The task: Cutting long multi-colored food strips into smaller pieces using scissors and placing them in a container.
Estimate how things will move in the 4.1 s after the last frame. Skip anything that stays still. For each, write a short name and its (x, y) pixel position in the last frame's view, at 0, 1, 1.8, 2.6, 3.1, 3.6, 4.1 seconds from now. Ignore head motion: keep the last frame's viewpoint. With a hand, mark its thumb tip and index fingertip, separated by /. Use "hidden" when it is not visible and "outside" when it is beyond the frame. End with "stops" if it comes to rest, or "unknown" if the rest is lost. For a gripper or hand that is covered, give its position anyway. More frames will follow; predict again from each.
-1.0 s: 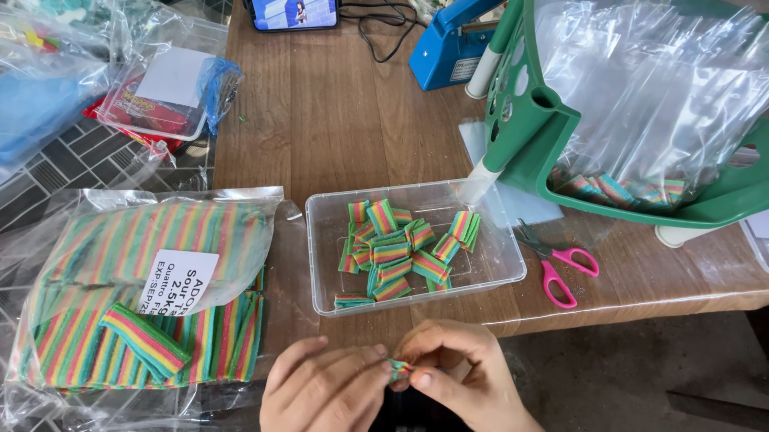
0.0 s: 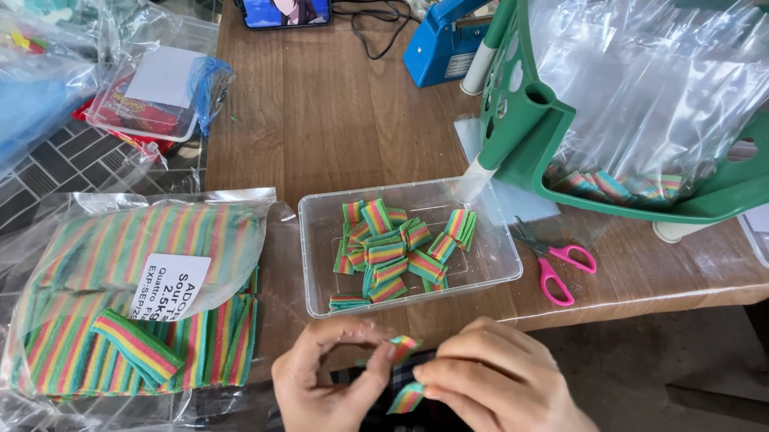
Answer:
rainbow candy strip: (405, 374) (408, 371) (426, 356) (415, 369) (418, 360) (428, 354) (440, 366)
left hand: (395, 345)/(374, 337) (399, 365)/(369, 357) (434, 380)/(441, 340) (399, 355)/(401, 334) (404, 361)/(387, 356) (423, 372)/(410, 358) (442, 383)/(423, 356)
right hand: (420, 382)/(422, 370) (423, 355)/(412, 336) (451, 330)/(443, 329) (414, 393)/(420, 387) (411, 387)/(421, 374) (452, 388)/(433, 371) (446, 371)/(440, 352)

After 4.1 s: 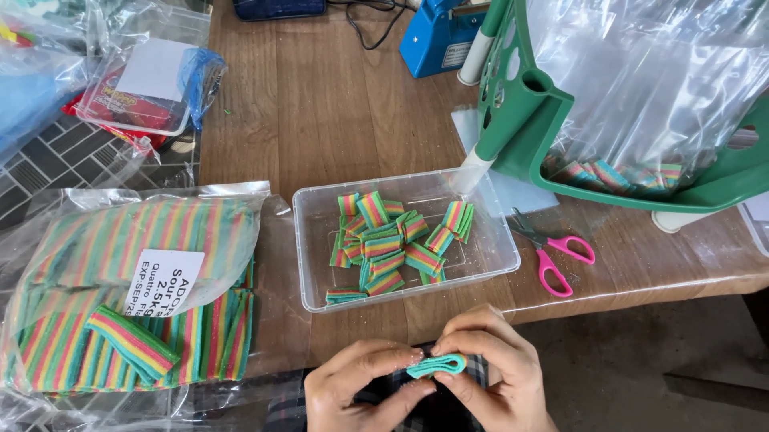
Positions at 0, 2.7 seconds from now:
rainbow candy strip: (436, 365) (411, 352)
pink-handled scissors: (547, 251) (469, 391)
left hand: (438, 381)/(419, 354) (397, 353)/(424, 315)
right hand: (441, 369)/(436, 350) (503, 419)/(457, 389)

